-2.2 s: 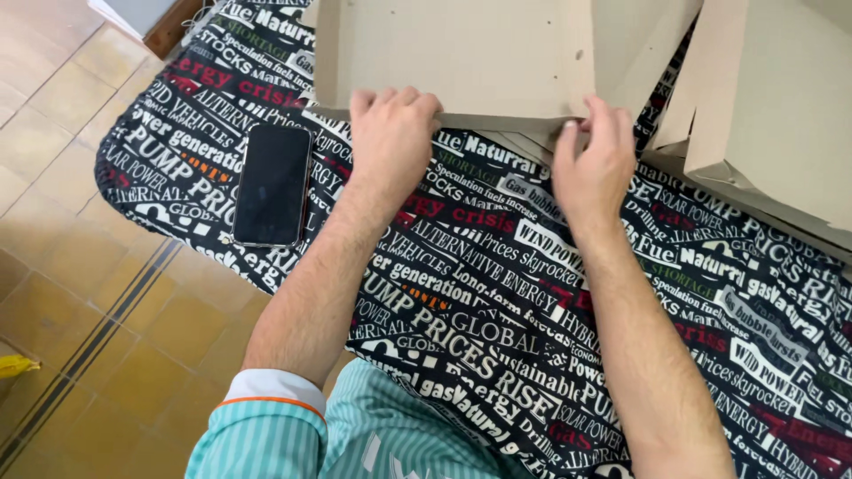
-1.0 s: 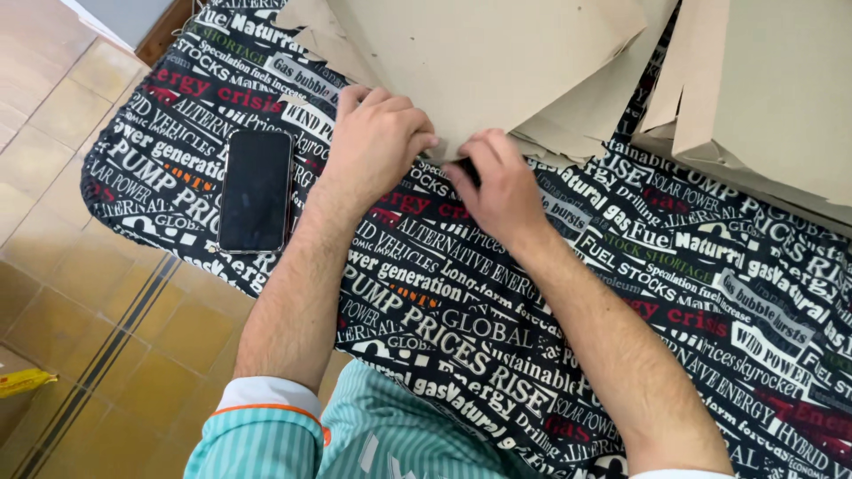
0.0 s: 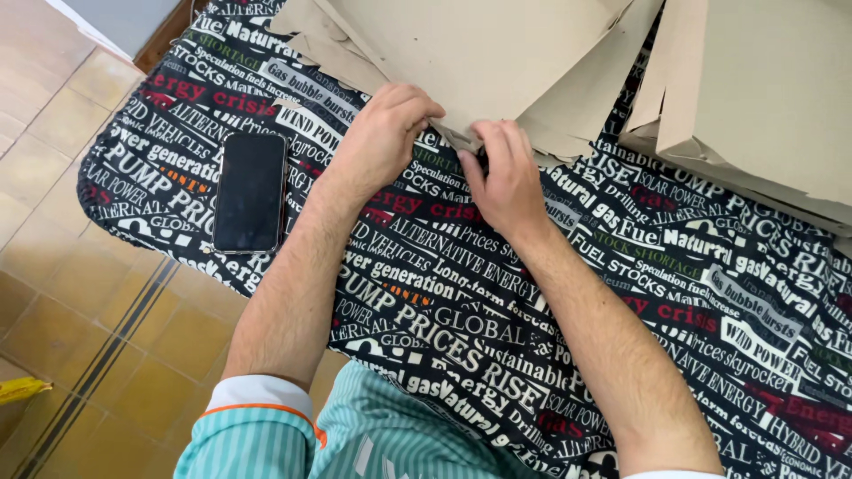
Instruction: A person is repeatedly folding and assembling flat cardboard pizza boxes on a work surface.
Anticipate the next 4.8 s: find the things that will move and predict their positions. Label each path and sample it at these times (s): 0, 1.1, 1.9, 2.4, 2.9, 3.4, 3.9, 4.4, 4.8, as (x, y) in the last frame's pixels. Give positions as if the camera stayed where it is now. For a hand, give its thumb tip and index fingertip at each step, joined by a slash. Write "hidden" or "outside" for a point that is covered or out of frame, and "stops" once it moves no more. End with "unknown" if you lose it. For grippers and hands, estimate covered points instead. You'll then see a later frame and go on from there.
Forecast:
cardboard pizza box base tray: (473, 37) (454, 46) (476, 38) (468, 66) (458, 218) (458, 218) (458, 218) (458, 218) hidden
cardboard pizza box lid: (779, 73) (779, 73) (845, 65) (807, 93) (716, 160) (473, 7) (467, 68) (466, 130) (460, 128)
left hand: (422, 118)/(439, 114) (457, 147)/(451, 139) (458, 192)/(444, 178) (436, 206)/(390, 206) (427, 325)/(389, 176) (312, 197)/(284, 116) (352, 180)/(331, 123) (385, 252)/(357, 184) (398, 261)/(365, 204)
right hand: (461, 150)/(470, 132) (470, 143)/(471, 135) (680, 133)/(684, 147) unknown

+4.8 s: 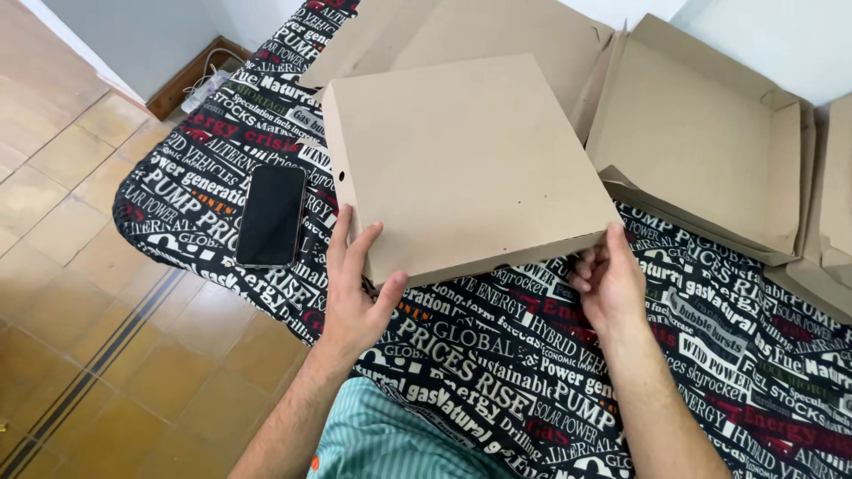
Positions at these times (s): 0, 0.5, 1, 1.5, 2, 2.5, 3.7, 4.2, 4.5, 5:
cardboard pizza box lid: (462, 162) (455, 166) (454, 176) (451, 178) (459, 181) (453, 176) (468, 197) (448, 241) (453, 261) (492, 231)
left hand: (405, 272)/(379, 224) (392, 271)/(360, 233) (383, 284)/(343, 245) (391, 297)/(355, 257) (402, 311)/(363, 267) (399, 308)/(360, 271) (325, 235)/(320, 204) (326, 195)/(336, 198) (302, 144)/(287, 116) (367, 192)/(363, 174)
right hand: (620, 224)/(603, 241) (596, 226)/(591, 237) (596, 224)/(586, 229) (601, 225)/(598, 234) (610, 224)/(609, 231) (601, 227)/(604, 232) (570, 238)/(561, 224) (560, 261)/(554, 230) (560, 277)/(552, 247) (596, 241)/(579, 237)

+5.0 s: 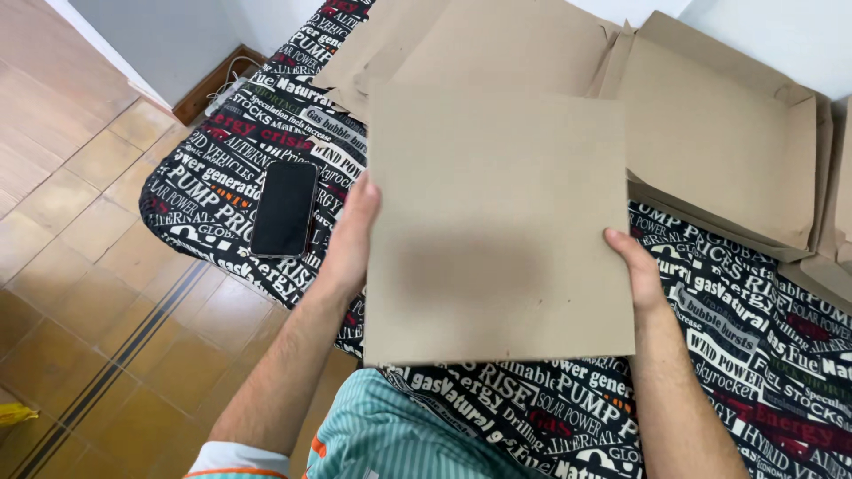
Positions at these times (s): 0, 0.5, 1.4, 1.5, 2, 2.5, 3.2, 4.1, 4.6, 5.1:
cardboard pizza box lid: (497, 224) (543, 176) outside outside outside outside outside hidden hidden hidden
foldable cardboard pizza box blank: (493, 47) (493, 47) (493, 47) (493, 47) (493, 47) (493, 47) (493, 47) (485, 68) (485, 63) (378, 111)
left hand: (375, 184)/(373, 169) (393, 217)/(395, 190) (602, 281)/(601, 245) (595, 292)/(602, 261) (601, 310)/(610, 289) (606, 318)/(615, 301) (610, 295)/(596, 302) (603, 276)/(585, 280) stops
right hand: (600, 235)/(584, 232) (703, 198)/(642, 197) outside outside outside outside (565, 205)/(574, 193) (495, 165)/(506, 154) (517, 164)/(504, 153) (461, 185)/(457, 183)

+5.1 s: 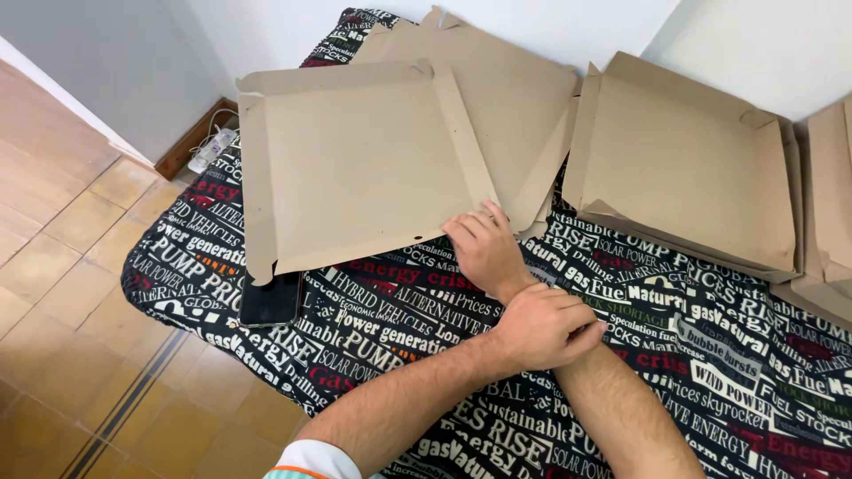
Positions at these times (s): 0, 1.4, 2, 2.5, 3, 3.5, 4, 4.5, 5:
foldable cardboard pizza box blank: (362, 166) (366, 175) (384, 170) (396, 173) (396, 168) (400, 169) (397, 175) (363, 172) (384, 162)
left hand: (601, 325)/(585, 327) (288, 327)/(231, 310) (325, 304)/(322, 304) (337, 307)/(330, 309) (365, 284)/(348, 284) (364, 287)/(359, 287) (318, 276)/(323, 260) (359, 279)/(355, 264) (317, 280)/(323, 266)
right hand: (450, 232)/(446, 230) (470, 219)/(469, 220) (422, 255)/(417, 250) (418, 253)/(420, 249) (418, 254)/(418, 248) (423, 251)/(422, 245) (413, 269)/(408, 271) (418, 286)/(402, 279) (452, 244)/(446, 246)

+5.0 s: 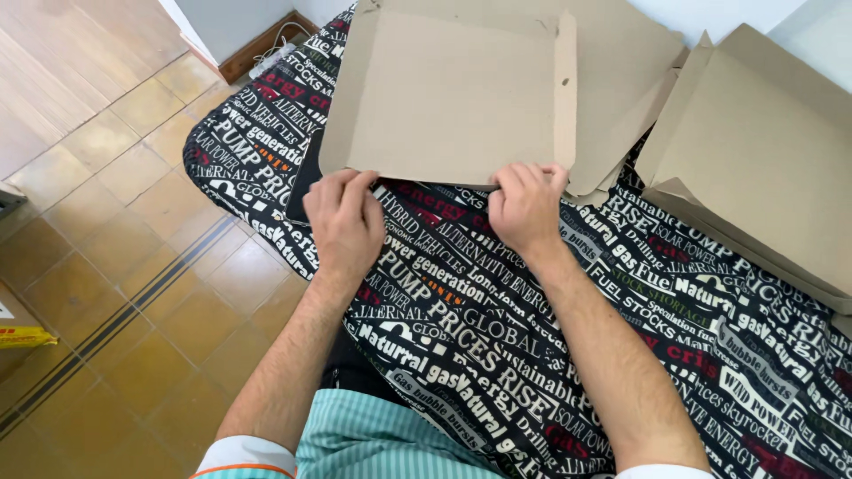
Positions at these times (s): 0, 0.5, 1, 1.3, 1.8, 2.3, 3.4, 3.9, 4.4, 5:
foldable cardboard pizza box blank: (453, 90) (449, 99) (468, 101) (473, 105) (475, 100) (476, 101) (435, 94) (466, 89) (477, 94) (484, 101)
left hand: (365, 189)/(375, 175) (400, 197)/(398, 197) (371, 205)/(384, 189) (380, 210)/(393, 199) (401, 202)/(398, 200) (400, 201)/(397, 202) (415, 211)/(427, 197) (352, 194)/(368, 181) (381, 190)/(379, 188) (395, 195)/(391, 191)
right hand: (502, 191)/(496, 191) (483, 188)/(483, 183) (480, 180)/(486, 179) (480, 180)/(487, 181) (480, 179)/(486, 181) (464, 189)/(476, 194) (434, 212)/(438, 184) (534, 172)/(531, 163) (475, 178)/(483, 182) (462, 187)/(467, 189)

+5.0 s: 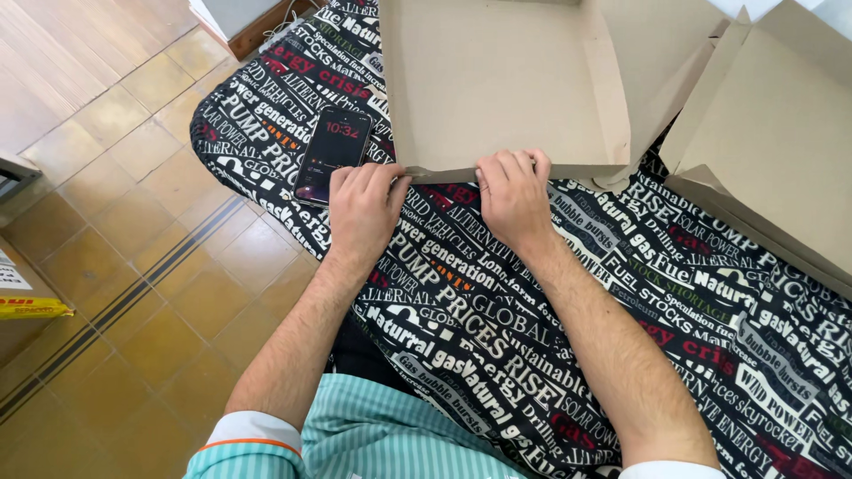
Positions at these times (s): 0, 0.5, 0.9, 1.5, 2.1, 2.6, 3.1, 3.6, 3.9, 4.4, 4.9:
foldable cardboard pizza box blank: (503, 77) (503, 84) (476, 93) (470, 63) (503, 60) (525, 73) (522, 86) (521, 97) (520, 95) (484, 80) (518, 61)
left hand: (407, 176)/(403, 171) (403, 172)/(401, 169) (378, 166)/(388, 147) (436, 196)/(443, 191) (419, 184)/(427, 177) (411, 177)/(418, 161) (415, 176)/(406, 177) (422, 180)/(420, 175) (436, 191)/(424, 176) (429, 188)/(418, 177) (421, 191)/(404, 158)
right hand: (476, 169)/(481, 171) (471, 173)/(480, 172) (472, 187)/(482, 188) (495, 168)/(486, 153) (508, 152)/(507, 145) (489, 172)/(492, 165) (476, 175)/(483, 180) (464, 181)/(472, 185) (470, 190)/(477, 190) (479, 173)/(490, 165) (516, 159)/(533, 167)

